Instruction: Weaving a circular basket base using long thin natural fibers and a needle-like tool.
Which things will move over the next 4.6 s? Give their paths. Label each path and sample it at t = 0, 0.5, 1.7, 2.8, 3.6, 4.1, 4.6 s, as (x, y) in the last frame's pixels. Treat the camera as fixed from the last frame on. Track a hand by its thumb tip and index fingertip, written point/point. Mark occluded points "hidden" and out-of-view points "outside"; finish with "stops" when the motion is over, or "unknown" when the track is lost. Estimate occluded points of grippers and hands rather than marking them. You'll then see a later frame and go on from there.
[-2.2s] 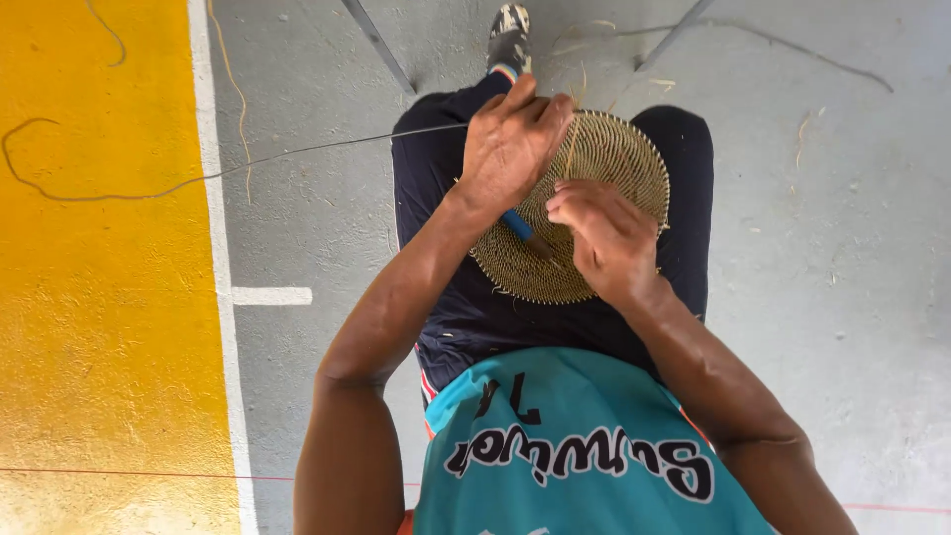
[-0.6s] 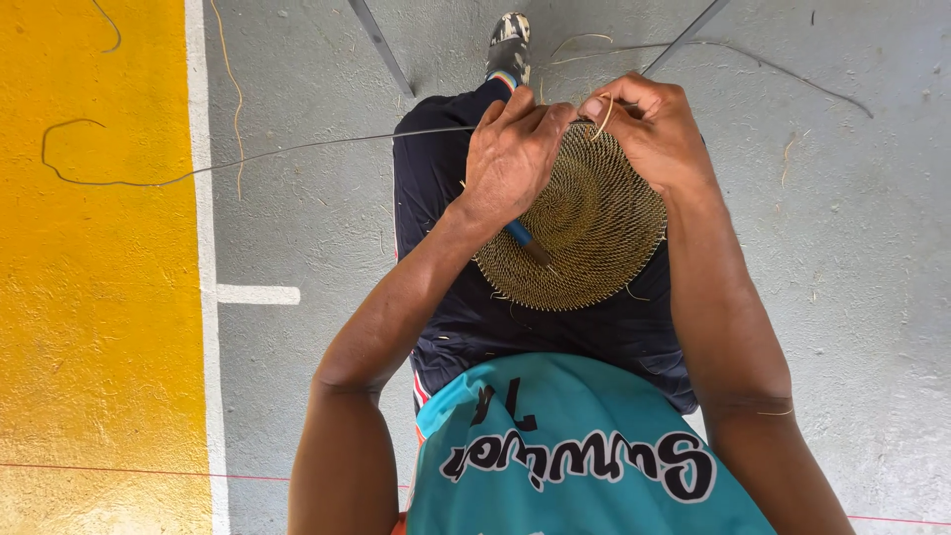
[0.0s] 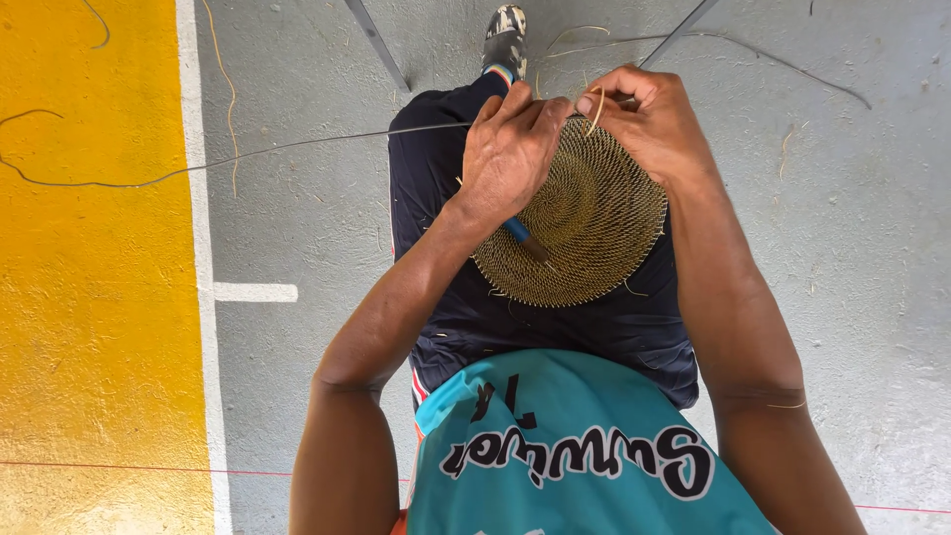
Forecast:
left hand: (561, 123)/(561, 104) (564, 123)/(558, 111) (560, 103)/(554, 100) (562, 112)/(551, 109) (552, 146)/(513, 114) (573, 135)/(533, 109) (564, 122)/(543, 95)
right hand: (579, 103)/(583, 106) (580, 110)/(587, 113) (569, 140)/(576, 126) (561, 164)/(550, 158) (596, 132)/(616, 125) (608, 138)/(618, 128) (603, 133)/(613, 126)

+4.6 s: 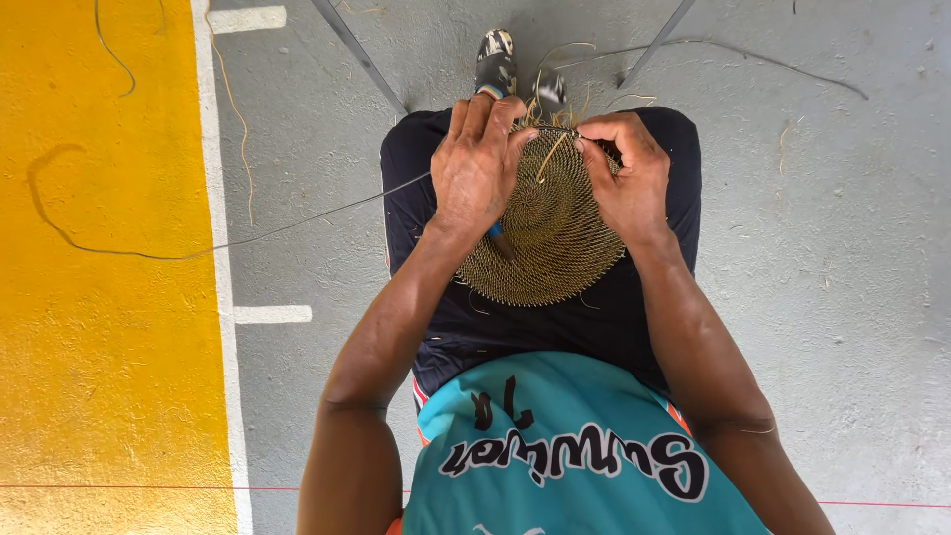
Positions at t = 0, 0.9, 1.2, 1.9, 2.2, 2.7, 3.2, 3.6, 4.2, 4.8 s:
left hand: (537, 131)/(513, 107) (537, 134)/(542, 122) (522, 130)/(532, 116) (534, 137)/(527, 130) (535, 139)/(529, 132) (534, 137)/(530, 128) (536, 140)/(527, 128) (535, 137)/(522, 133) (534, 132)/(524, 125) (548, 132)/(529, 119)
right hand: (578, 139)/(585, 131) (582, 106)/(583, 106) (571, 68)/(584, 42) (577, 98)/(581, 91) (564, 114)/(571, 111) (559, 123)/(563, 124) (558, 124)/(561, 122) (602, 117)/(599, 98) (553, 138)/(557, 135) (588, 146)/(593, 137)

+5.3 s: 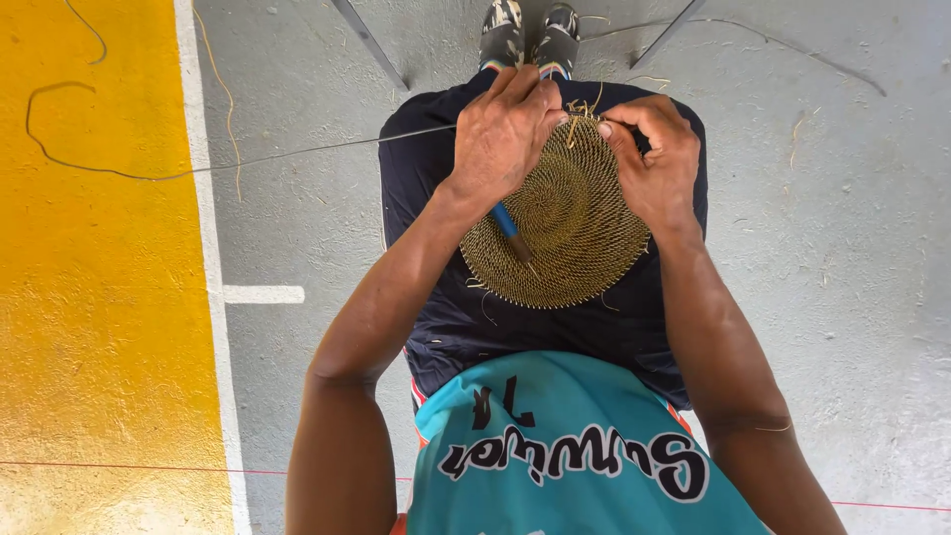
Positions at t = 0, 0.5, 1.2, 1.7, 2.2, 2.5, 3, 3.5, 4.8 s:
left hand: (564, 112)/(544, 104) (556, 114)/(554, 102) (545, 107)/(551, 92) (548, 105)/(544, 93) (552, 105)/(546, 95) (553, 103)/(546, 94) (553, 101)/(544, 97) (546, 103)/(545, 88) (547, 109)/(537, 103)
right hand: (601, 120)/(609, 112) (570, 118)/(579, 116) (581, 72)/(576, 60) (585, 83)/(585, 75) (581, 89)/(575, 85) (576, 92)/(570, 91) (565, 124)/(568, 123) (569, 108)/(573, 106) (579, 84)/(570, 72)

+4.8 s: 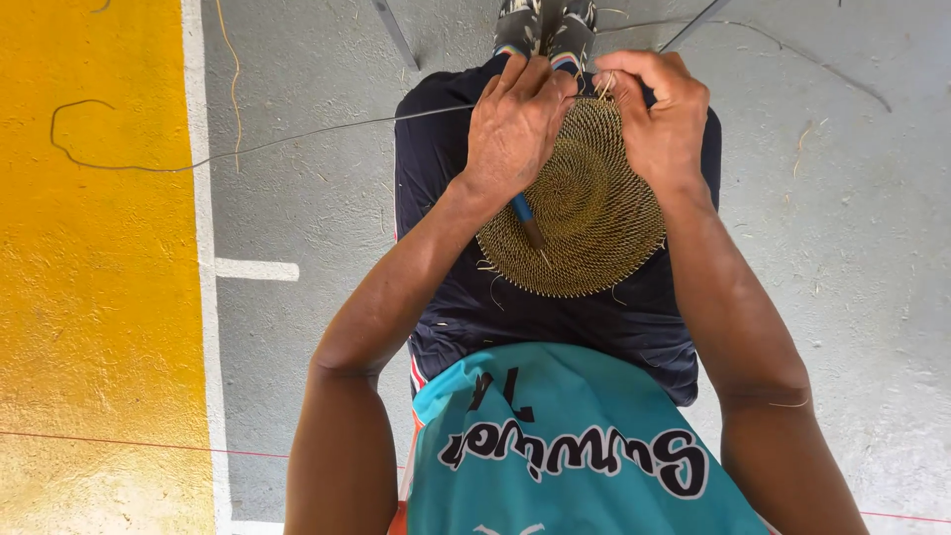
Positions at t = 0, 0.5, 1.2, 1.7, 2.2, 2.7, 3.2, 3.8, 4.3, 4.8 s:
left hand: (572, 103)/(562, 95) (571, 101)/(565, 95) (571, 104)/(588, 73) (573, 97)/(599, 71) (574, 88)/(581, 69) (590, 116)/(537, 88) (588, 113)/(556, 85) (589, 104)/(589, 94) (585, 116)/(595, 96) (611, 110)/(592, 87)
right hand: (607, 79)/(599, 66) (602, 84)/(599, 76) (607, 88)/(601, 79) (593, 110)/(598, 106) (609, 118)/(641, 85) (622, 122)/(635, 112) (615, 121)/(639, 120) (606, 120)/(627, 103) (622, 94)/(636, 92) (605, 103)/(613, 77)

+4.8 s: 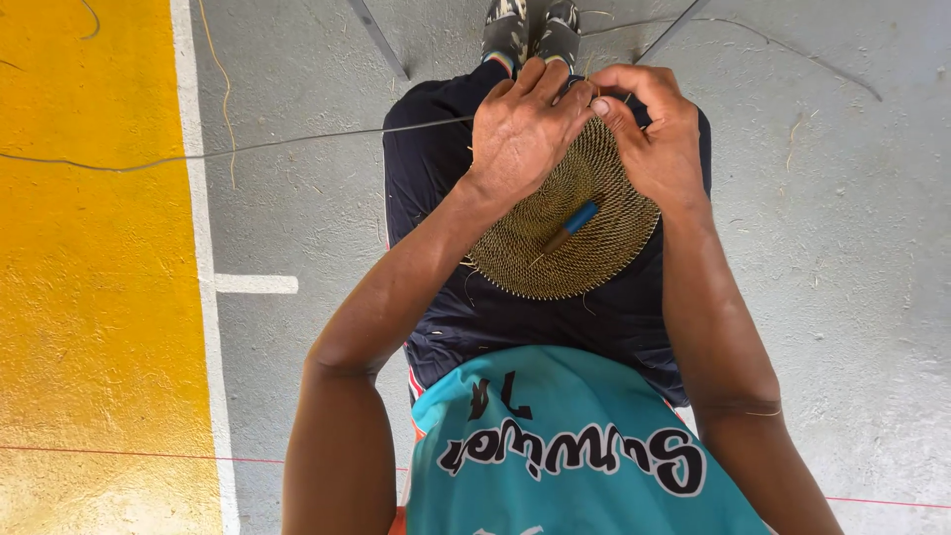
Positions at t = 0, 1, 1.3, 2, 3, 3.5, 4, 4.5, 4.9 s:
blue-handled awl: (571, 226) (571, 226) (571, 226) (571, 226) (571, 226) (571, 226) (571, 226) (597, 216) (565, 182)
left hand: (598, 113)/(579, 91) (567, 105)/(566, 90) (569, 104)/(566, 89) (555, 102)/(566, 76) (569, 97)/(553, 89) (562, 103)/(558, 83) (567, 100)/(566, 94) stops
right hand: (592, 105)/(599, 81) (597, 101)/(597, 91) (593, 102)/(593, 99) (582, 133)/(591, 125) (582, 105)/(590, 93) (591, 94)/(600, 91) (595, 83)/(602, 82) (575, 218)/(581, 195) (567, 156)/(566, 140)

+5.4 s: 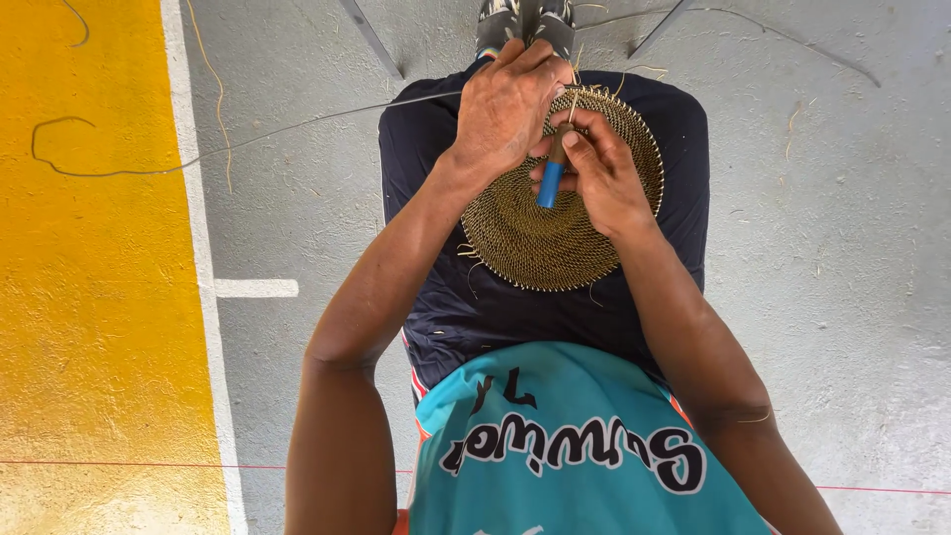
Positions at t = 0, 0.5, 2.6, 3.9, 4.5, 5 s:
round woven basket base: (562, 190) (566, 185) (565, 165) stops
blue-handled awl: (556, 165) (558, 150) (538, 118) stops
long pale fiber strand: hidden hidden hidden (609, 97) (621, 110) (575, 130)
small knife: hidden hidden hidden (776, 242) (785, 275) (826, 267)
left hand: (555, 82)/(557, 82) (560, 97)/(562, 79) (523, 64)/(522, 38) outside outside outside

